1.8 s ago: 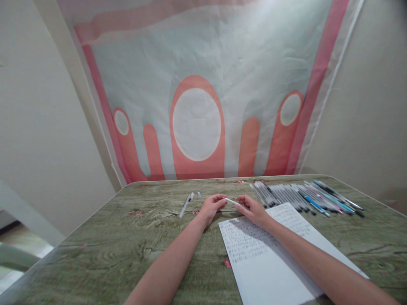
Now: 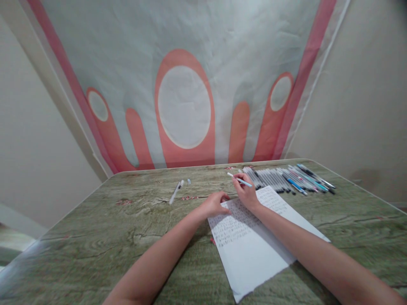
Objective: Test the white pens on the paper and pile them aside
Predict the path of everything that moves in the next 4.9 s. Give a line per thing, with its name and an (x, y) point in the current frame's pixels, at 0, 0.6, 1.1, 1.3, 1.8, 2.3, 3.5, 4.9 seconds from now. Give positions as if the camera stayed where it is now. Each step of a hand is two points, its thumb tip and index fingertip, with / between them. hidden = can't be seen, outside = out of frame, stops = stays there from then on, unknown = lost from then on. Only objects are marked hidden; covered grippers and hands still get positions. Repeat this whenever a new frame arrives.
white pen with light blue end: (240, 180) (242, 183) (241, 185) (242, 184) (243, 192) (242, 194) (246, 183) (246, 186)
sheet of paper with writing: (261, 237) (236, 213) (235, 210) (234, 210) (234, 210) (234, 210) (234, 212) (258, 236)
left hand: (232, 215)/(231, 202) (214, 198)/(215, 190) (219, 202)/(218, 194) (220, 202)/(218, 193) (220, 202)/(217, 193) (220, 202)/(217, 193) (221, 205)/(220, 194) (192, 185)/(195, 179)
right hand: (235, 179)/(234, 178) (233, 180)/(231, 180) (229, 185)/(228, 187) (229, 189)/(229, 190) (232, 198)/(234, 201) (232, 199)/(234, 201) (233, 185)/(232, 186) (235, 183)/(234, 185)

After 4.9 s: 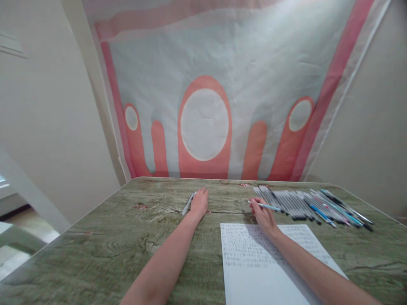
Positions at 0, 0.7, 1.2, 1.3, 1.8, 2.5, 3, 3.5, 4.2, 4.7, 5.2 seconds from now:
white pen with light blue end: (265, 206) (266, 207) (253, 222) (253, 223) (252, 219) (247, 224) (236, 208) (235, 203) (264, 198) (261, 196) (264, 199)
small bluish pen cap: hidden hidden (225, 199) (225, 199) (229, 202) (233, 203) (222, 194) (221, 194) hidden hidden hidden
left hand: (206, 197)/(210, 192) (212, 199)/(216, 195) (226, 200)/(225, 196) (226, 200)/(225, 196) (229, 201)/(229, 198) (234, 201)/(233, 199) (227, 198)/(222, 193) (225, 198)/(219, 190) (228, 202)/(224, 196) (205, 197)/(206, 194) (190, 202)/(190, 199)
right hand: (253, 201)/(250, 203) (249, 204)/(248, 205) (239, 223)/(232, 215) (240, 223)/(231, 214) (241, 219)/(233, 212) (241, 219)/(234, 215) (243, 214)/(236, 205) (242, 215)/(239, 209) (265, 205)/(265, 207) (261, 205)/(261, 205) (258, 206)/(258, 206)

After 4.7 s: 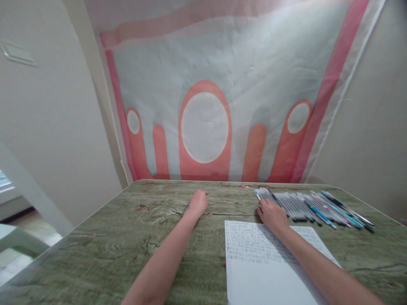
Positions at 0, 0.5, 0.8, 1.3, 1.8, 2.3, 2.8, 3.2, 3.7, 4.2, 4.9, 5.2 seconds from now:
translucent white pen barrel: hidden hidden hidden (192, 197) (232, 206) (236, 209) (224, 199) (205, 193) (211, 194) (221, 198) (236, 207) (245, 206)
thin pen ink refill: hidden hidden hidden hidden (233, 202) (237, 207) (240, 206) (233, 207) (232, 207) (231, 206) hidden hidden
left hand: (206, 199)/(207, 195) (191, 204)/(191, 201) (189, 204)/(188, 201) (195, 198)/(194, 197) (234, 207)/(234, 205) (239, 211)/(237, 207) (224, 196)/(222, 195) (205, 192)/(203, 190) (210, 192)/(208, 191) (220, 196)/(218, 195) (235, 204)/(237, 206) (239, 207)/(240, 213)
right hand: (261, 207)/(261, 207) (259, 208)/(258, 207) (258, 208)/(258, 208) (257, 208)/(256, 206) (247, 212)/(247, 215) (241, 220)/(242, 226) (242, 216)/(242, 219) (243, 217)/(240, 218) (243, 217)/(238, 218) (242, 215)/(245, 214) (244, 214)/(241, 209) (251, 206)/(249, 204)

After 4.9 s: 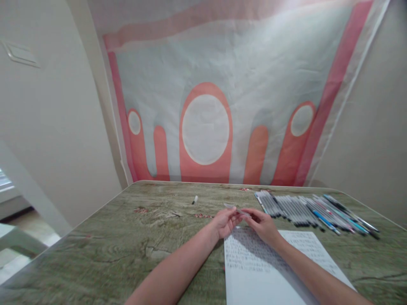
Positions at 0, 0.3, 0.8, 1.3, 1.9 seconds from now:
translucent white pen barrel: (237, 211) (246, 210) (246, 211) (246, 209) (248, 212)
small black pen tip: (193, 202) (193, 202) hidden hidden (240, 209)
left hand: (236, 207)/(237, 210) (240, 211)/(241, 217) (195, 201)/(193, 200) (203, 198)/(201, 202) (240, 207)/(242, 209)
right hand: (245, 218)/(241, 212) (252, 210)/(250, 207) (257, 206)/(255, 207) (257, 205)/(254, 207) (248, 214)/(245, 211)

